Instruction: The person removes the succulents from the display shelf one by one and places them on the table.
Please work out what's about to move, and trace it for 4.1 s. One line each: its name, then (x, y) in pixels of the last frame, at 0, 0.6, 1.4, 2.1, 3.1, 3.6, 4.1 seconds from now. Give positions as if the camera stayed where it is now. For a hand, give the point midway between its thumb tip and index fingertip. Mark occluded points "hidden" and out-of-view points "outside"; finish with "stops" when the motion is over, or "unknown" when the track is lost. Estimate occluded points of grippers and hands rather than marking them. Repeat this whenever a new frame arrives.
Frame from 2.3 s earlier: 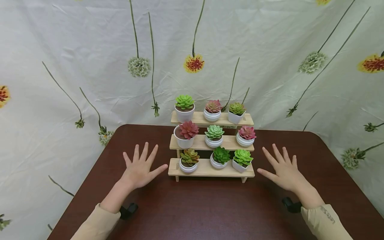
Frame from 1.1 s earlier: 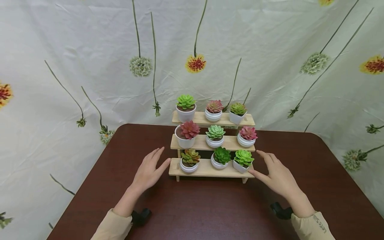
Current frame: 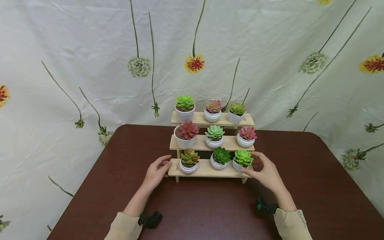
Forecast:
light green succulent in square white pot: (242, 161) (242, 161) (243, 162) (237, 164) (214, 178) (203, 185) (197, 191)
right hand: (237, 161) (238, 163) (238, 163) (233, 166) (210, 177) (199, 185) (193, 192)

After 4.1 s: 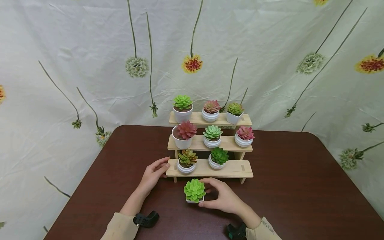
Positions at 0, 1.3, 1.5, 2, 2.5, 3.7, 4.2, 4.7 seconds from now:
right hand: (191, 192) (189, 195) (192, 192) (202, 179) (213, 168) (214, 161) (213, 161) (217, 158)

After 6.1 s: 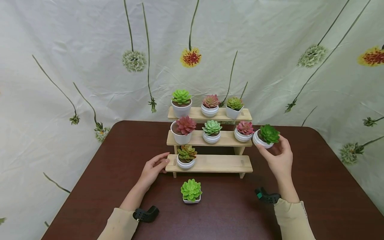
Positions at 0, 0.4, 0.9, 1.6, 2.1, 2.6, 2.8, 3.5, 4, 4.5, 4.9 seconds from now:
dark green succulent in round white pot: (266, 137) (267, 138) (264, 144) (259, 149) stops
right hand: (257, 139) (259, 140) (255, 146) (252, 152) (251, 151) (255, 147) (257, 145) (254, 137) (245, 137) (225, 143) (206, 149)

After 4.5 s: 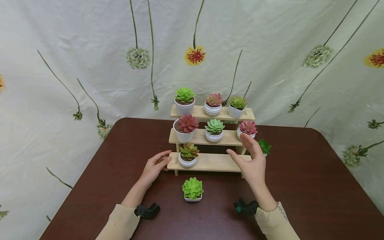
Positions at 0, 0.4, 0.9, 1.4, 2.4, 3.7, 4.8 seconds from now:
olive-orange succulent in round white pot: (188, 155) (188, 155) (188, 155) (189, 155) (192, 155) (225, 158) (258, 158)
right hand: (228, 142) (209, 148) (189, 156) (184, 155) (185, 159) (217, 161) (251, 162)

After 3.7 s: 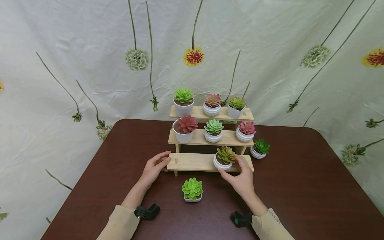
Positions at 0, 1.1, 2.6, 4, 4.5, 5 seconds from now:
olive-orange succulent in round white pot: (224, 158) (257, 158) (262, 164) stops
right hand: (216, 161) (250, 162) (253, 166) (249, 140) (242, 134) (239, 134)

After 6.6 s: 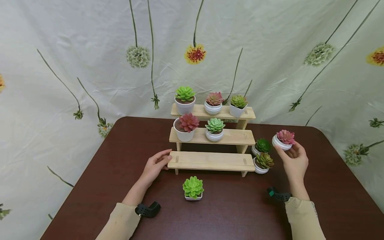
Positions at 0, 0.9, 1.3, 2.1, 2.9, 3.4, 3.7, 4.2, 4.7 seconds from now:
pink succulent in round white pot: (284, 140) (284, 148) (282, 150) stops
right hand: (276, 142) (277, 149) (276, 152) (277, 149) (280, 141) (273, 138) (264, 137) (250, 133) (235, 131)

